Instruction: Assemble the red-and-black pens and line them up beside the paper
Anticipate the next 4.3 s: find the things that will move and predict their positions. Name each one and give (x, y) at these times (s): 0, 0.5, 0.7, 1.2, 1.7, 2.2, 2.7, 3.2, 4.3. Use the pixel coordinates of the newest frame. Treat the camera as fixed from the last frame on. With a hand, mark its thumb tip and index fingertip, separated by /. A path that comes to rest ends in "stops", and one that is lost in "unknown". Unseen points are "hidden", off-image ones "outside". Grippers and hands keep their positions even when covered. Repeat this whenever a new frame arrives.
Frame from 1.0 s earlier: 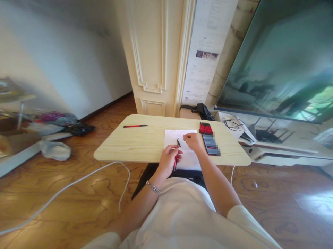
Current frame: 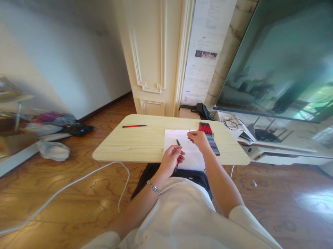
red pen barrel: (177, 163) (176, 161) (178, 156) (180, 154) (179, 157) (182, 152) (195, 141) (193, 143) (191, 140)
thin pen ink refill: (189, 136) (185, 143) stops
left hand: (183, 150)/(182, 149) (181, 146)/(179, 146) (182, 144)/(181, 143) (185, 143)/(185, 142) (182, 144)/(182, 145) (182, 142)/(181, 142) (182, 151)/(182, 148) (180, 155)/(180, 154) (180, 151)/(181, 151)
right hand: (187, 134)/(187, 138) (184, 139)/(183, 144) (181, 144)/(178, 149) (183, 145)/(182, 150) (189, 140)/(189, 142) (184, 144)/(184, 144) (194, 140)/(195, 139) (195, 139)/(195, 141) (191, 142)/(194, 144)

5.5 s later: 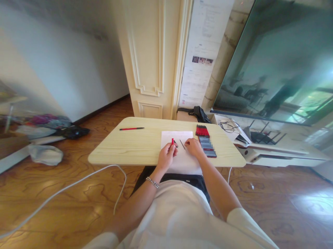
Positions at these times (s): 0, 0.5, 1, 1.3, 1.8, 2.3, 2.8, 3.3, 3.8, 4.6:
thin pen ink refill: (183, 144) (183, 144) (182, 143) (182, 143) (181, 143) (187, 134) (185, 133) (181, 137) (177, 137) (170, 135)
right hand: (187, 144)/(186, 144) (181, 136)/(179, 135) (179, 139)/(179, 138) (179, 141)/(178, 141) (182, 143)/(184, 144) (186, 134)/(185, 133) (185, 131)/(185, 130) (179, 139)/(179, 141) (181, 138)/(180, 139) (177, 143)/(178, 144)

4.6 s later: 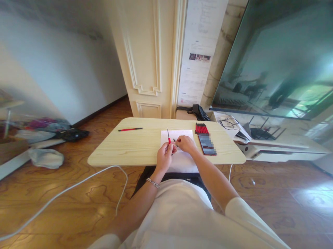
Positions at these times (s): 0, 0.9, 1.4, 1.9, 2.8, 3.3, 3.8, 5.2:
red pen barrel: (169, 144) (171, 144) (174, 147) (175, 146) (176, 146) (176, 146) (173, 145) (176, 147)
black pen grip section: (174, 141) (174, 141) (174, 141) (174, 141) (174, 141) (174, 141) hidden (185, 128)
thin pen ink refill: (168, 134) (171, 134) (180, 136) (180, 136) (181, 136) (180, 137) (176, 135) (181, 136)
left hand: (172, 145)/(175, 143) (174, 145)/(176, 144) (178, 148)/(180, 146) (179, 148)/(181, 147) (179, 148)/(181, 147) (179, 148)/(180, 147) (176, 147)/(178, 146) (179, 149)/(181, 147)
right hand: (176, 142)/(178, 143) (180, 142)/(180, 143) (184, 127)/(183, 127) (185, 129)/(183, 128) (185, 129)/(183, 128) (183, 131)/(182, 130) (177, 141)/(175, 140) (188, 123)/(189, 120)

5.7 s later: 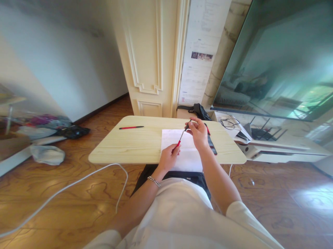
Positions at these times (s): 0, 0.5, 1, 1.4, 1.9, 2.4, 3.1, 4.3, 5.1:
red pen barrel: (177, 146) (177, 146) (178, 146) (183, 149) (181, 148) (181, 148) (182, 151) (181, 149) (194, 139)
black pen grip section: (187, 127) (186, 128) (182, 136) (185, 138) (184, 138) (185, 138) (184, 142) stops
left hand: (180, 148)/(182, 146) (180, 147)/(182, 146) (181, 147)/(183, 147) (185, 150)/(187, 153) (183, 148)/(185, 151) (184, 149)/(186, 152) (185, 150)/(185, 153) (185, 151)/(185, 153) (183, 149)/(183, 147)
right hand: (189, 122)/(191, 119) (188, 124)/(189, 121) (183, 133)/(183, 129) (185, 135)/(183, 130) (187, 132)/(183, 134) (187, 134)/(182, 133) (184, 136)/(183, 138) (185, 135)/(182, 137) (206, 132)/(201, 134)

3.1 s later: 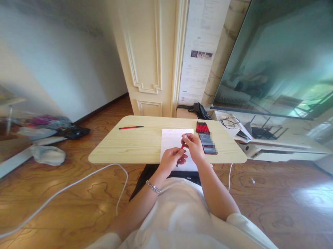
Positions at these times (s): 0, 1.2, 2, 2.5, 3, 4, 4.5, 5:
red pen barrel: (182, 150) (181, 149) (195, 138) (205, 143) (206, 141) (188, 133) (184, 135) (182, 137)
black pen grip section: (184, 141) (184, 142) (184, 144) (196, 153) (198, 152) (179, 133) (174, 137) (173, 139)
left hand: (185, 149)/(186, 153) (185, 150)/(185, 152) (183, 149)/(183, 147) (178, 151)/(179, 149) (177, 156)/(177, 153) (179, 155)/(178, 155) stops
right hand: (184, 136)/(183, 137) (185, 135)/(182, 136) (206, 131)/(201, 133) (211, 132)/(206, 137) (215, 130)/(208, 135) (186, 129)/(183, 132) (176, 138)/(175, 140) (174, 139)/(174, 140)

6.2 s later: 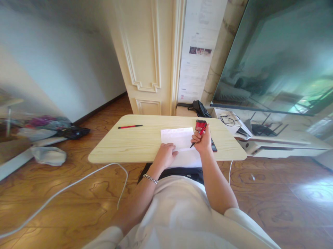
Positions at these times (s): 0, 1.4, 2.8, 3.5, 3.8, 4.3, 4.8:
red pen barrel: (200, 133) (177, 141) (181, 144) (210, 124) (216, 129) (211, 129) (209, 127)
black pen grip section: (193, 144) (164, 131) (172, 131) (209, 116) (213, 124) (209, 123) (207, 123)
left hand: (177, 151)/(177, 152) (174, 137)/(175, 137) (183, 139)/(180, 141) (176, 145)/(175, 143) (166, 143)/(167, 142) stops
right hand: (208, 124)/(198, 130) (182, 143)/(182, 145) (182, 147)/(181, 145) (209, 127)/(210, 127) (216, 131)/(217, 132) (212, 130)/(213, 131) (210, 128)/(211, 130)

